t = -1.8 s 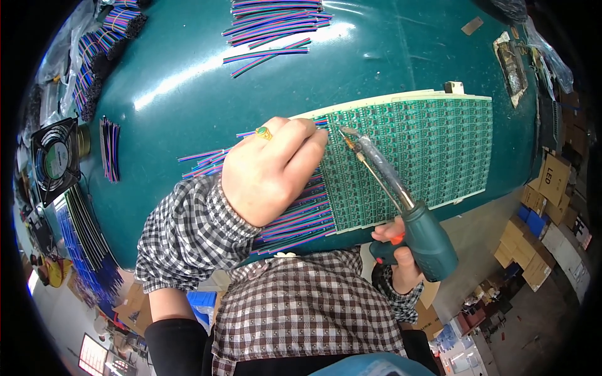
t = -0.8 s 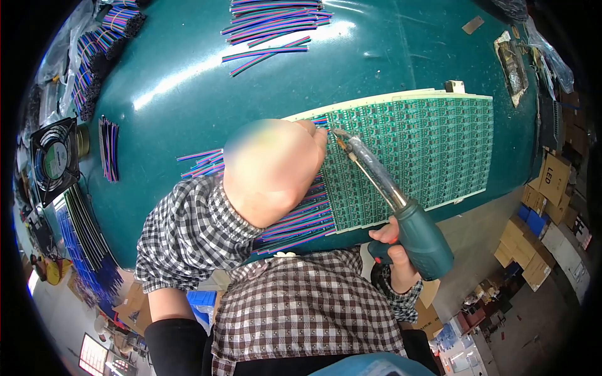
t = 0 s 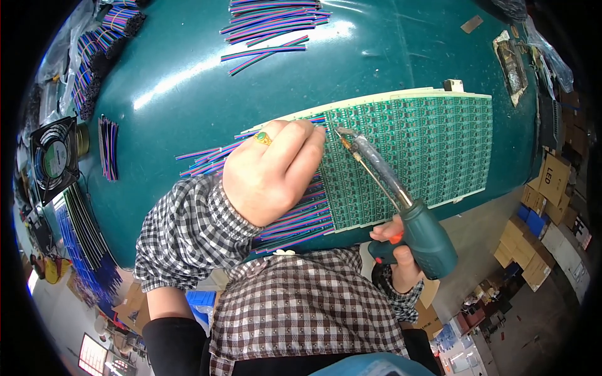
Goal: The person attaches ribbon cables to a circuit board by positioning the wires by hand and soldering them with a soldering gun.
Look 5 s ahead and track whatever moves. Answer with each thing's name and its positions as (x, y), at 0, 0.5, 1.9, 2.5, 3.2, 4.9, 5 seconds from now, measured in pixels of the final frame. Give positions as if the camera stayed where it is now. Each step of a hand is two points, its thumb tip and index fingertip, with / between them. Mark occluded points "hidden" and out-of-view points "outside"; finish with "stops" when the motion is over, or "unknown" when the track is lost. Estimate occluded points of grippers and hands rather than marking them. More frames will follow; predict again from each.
green soldering gun: (417, 215) (410, 214) (546, 172) (431, 212) (414, 212) stops
left hand: (298, 151)/(319, 129) (299, 154)/(319, 130) (260, 162)/(279, 132) (296, 157)/(316, 128) (300, 162)/(321, 129) (302, 161)/(316, 134) (302, 161)/(316, 133)
right hand: (398, 251)/(395, 211) (387, 252)/(390, 213) (540, 176)/(531, 160) (416, 251)/(408, 207) (389, 253)/(392, 227) (389, 254)/(393, 213) (391, 255)/(394, 213)

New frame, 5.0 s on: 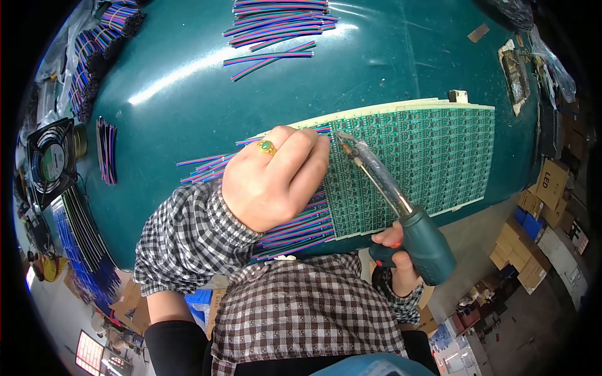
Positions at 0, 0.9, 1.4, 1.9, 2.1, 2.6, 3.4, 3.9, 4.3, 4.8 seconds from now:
green soldering gun: (416, 221) (441, 216) (448, 211) (448, 214) (452, 219) (443, 220) (412, 226) (408, 223) (407, 223) (412, 226)
multicolored ribbon cable: (324, 134) (321, 132) (271, 136) (271, 136) (271, 136) (271, 136) hidden hidden hidden hidden
multicolored ribbon cable: (265, 61) (265, 61) (272, 51) (252, 40) (273, 69) (323, 143) (326, 141) (326, 141) (326, 141) hidden
left hand: (304, 166)/(320, 139) (296, 161)/(319, 137) (268, 55)/(268, 43) (246, 40)/(251, 32) (265, 139)/(287, 120) (305, 177)/(329, 149) (307, 172)/(328, 149) stops
right hand: (392, 260)/(394, 218) (426, 251)/(415, 219) (437, 246)/(428, 210) (435, 246)/(427, 211) (441, 249)/(428, 214) (433, 253)/(422, 215) (392, 261)/(395, 223) (374, 258)/(395, 223) (374, 258)/(395, 223) (379, 260)/(398, 223)

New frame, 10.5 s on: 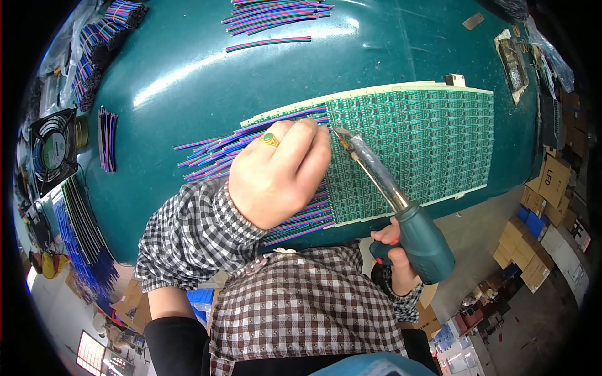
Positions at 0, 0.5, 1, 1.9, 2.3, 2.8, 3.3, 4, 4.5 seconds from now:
green soldering gun: (411, 216) (414, 217) (415, 219) (410, 219) (417, 219) (430, 216) (436, 212) (445, 214) (447, 209)
multicolored ribbon cable: (322, 125) (322, 125) (322, 125) (322, 126) (321, 125) (317, 128) (316, 128) (271, 131) (271, 131)
left hand: (302, 155)/(323, 129) (303, 157)/(325, 129) (304, 154)/(324, 130) (303, 157)/(325, 130) (302, 156)/(324, 129) (298, 156)/(325, 130) (302, 162)/(322, 131) (269, 144)/(284, 118) (267, 76)/(281, 61)
right hand: (390, 253)/(395, 214) (391, 253)/(396, 215) (396, 255)/(394, 215) (389, 254)/(392, 216) (393, 256)/(394, 214) (414, 255)/(404, 218) (421, 254)/(408, 215) (431, 253)/(417, 216) (434, 253)/(421, 208)

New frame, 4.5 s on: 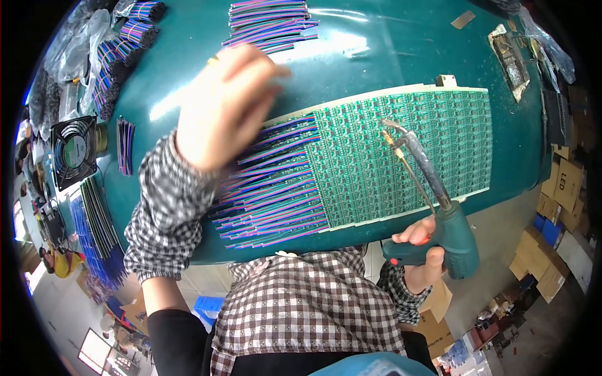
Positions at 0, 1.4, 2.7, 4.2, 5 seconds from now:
green soldering gun: (451, 216) (463, 215) (452, 220) (413, 228) (414, 228)
multicolored ribbon cable: hidden (271, 56) (310, 137) (324, 144) hidden
left hand: (270, 93)/(281, 79) (262, 58)/(252, 53) (303, 145)/(312, 133) (312, 176)/(322, 149) unknown
right hand: (437, 261)/(425, 216) (449, 253)/(438, 219) (437, 260)/(431, 219) (388, 263)/(395, 226) (387, 264)/(397, 228)

